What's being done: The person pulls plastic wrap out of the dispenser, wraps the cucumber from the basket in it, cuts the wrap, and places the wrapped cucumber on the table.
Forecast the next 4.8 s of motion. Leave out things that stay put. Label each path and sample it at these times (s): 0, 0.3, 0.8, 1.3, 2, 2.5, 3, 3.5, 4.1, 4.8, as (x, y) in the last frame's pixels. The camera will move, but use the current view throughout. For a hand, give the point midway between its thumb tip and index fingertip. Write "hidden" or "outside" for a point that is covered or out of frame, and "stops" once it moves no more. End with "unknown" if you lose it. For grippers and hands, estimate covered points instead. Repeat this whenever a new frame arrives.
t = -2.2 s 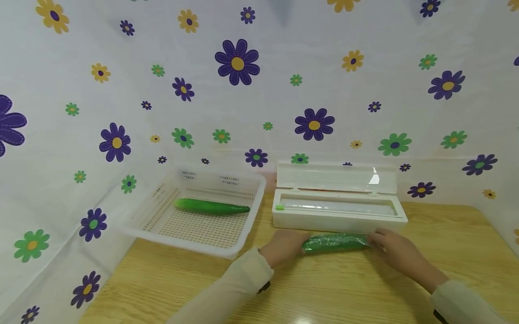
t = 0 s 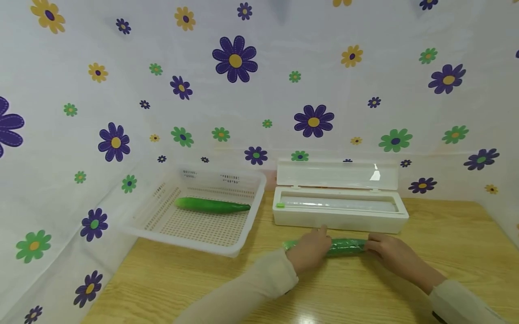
left hand: (310, 242) (310, 242) (314, 239) (308, 235) (309, 236) (281, 235) (275, 233) (293, 238) stops
right hand: (350, 246) (351, 243) (349, 239) (351, 241) (347, 245) (347, 243) (346, 244) (347, 244) (347, 244) (333, 240)

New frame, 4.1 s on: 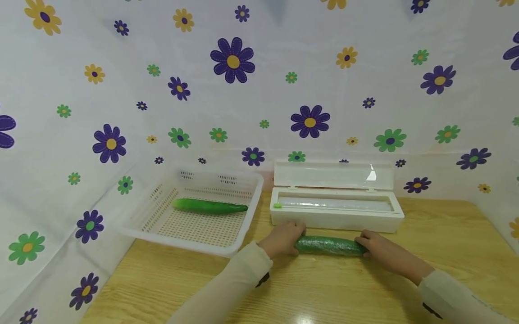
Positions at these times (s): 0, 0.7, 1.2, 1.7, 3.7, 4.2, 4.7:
plastic-wrapped green cucumber: (330, 246) (328, 243) (333, 241) (339, 240) hidden hidden hidden
left hand: (292, 241) (294, 237) (293, 238) (299, 239) (308, 243) (301, 225) (275, 195)
right hand: (345, 244) (330, 239) (339, 240) (355, 239) unknown

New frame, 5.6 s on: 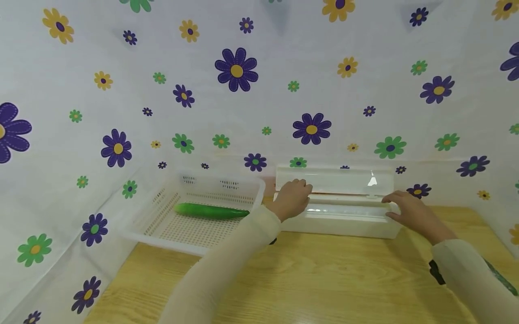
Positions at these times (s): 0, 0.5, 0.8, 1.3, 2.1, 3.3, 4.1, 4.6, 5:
clear plastic wrap sheet: (341, 210) (341, 210) (341, 211) (341, 210) (340, 207) (336, 206) (335, 204) (337, 197) (337, 194)
left hand: (297, 193) (310, 195) (320, 200) (310, 202) (300, 202) (281, 202) (280, 193) (279, 185) (278, 179)
right hand: (368, 206) (363, 210) (363, 207) (364, 205) (364, 205) (365, 201) (368, 197) (373, 188) (375, 181)

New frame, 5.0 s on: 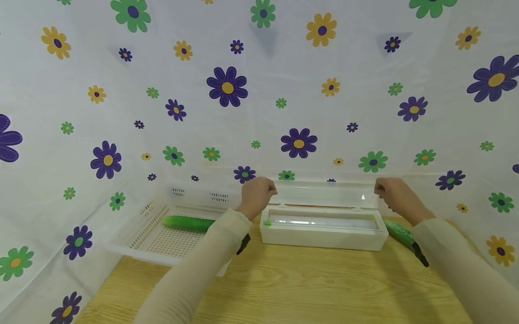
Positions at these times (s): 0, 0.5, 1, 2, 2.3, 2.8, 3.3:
clear plastic wrap sheet: (324, 205) (325, 201) (327, 200) (331, 204) (334, 218) (333, 248) (330, 267)
left hand: (267, 190) (268, 184) (268, 180) (264, 190) (263, 215) (260, 273) (262, 295)
right hand: (360, 192) (363, 184) (368, 180) (384, 186) (391, 208) (393, 275) (378, 310)

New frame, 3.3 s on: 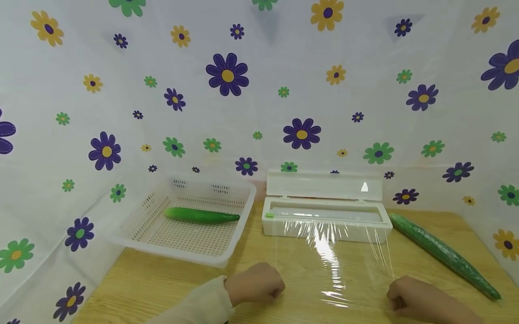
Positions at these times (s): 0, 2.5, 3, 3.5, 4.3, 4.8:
left hand: (264, 288) (305, 305) (307, 306) (309, 306) (302, 306) (257, 224)
right hand: (380, 304) (359, 320) outside (387, 314) (333, 315) (334, 315)

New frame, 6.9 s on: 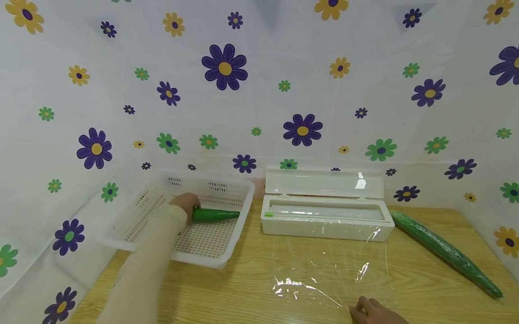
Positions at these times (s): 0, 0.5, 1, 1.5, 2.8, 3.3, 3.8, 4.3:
bright green cucumber: (201, 215) (194, 190) (220, 177) (324, 243) (341, 284) stops
left hand: (191, 213) (183, 194) (212, 182) (303, 241) (319, 277) stops
right hand: (337, 312) (336, 314) (337, 315) (335, 318) (336, 320) (357, 309) (378, 302) (378, 297)

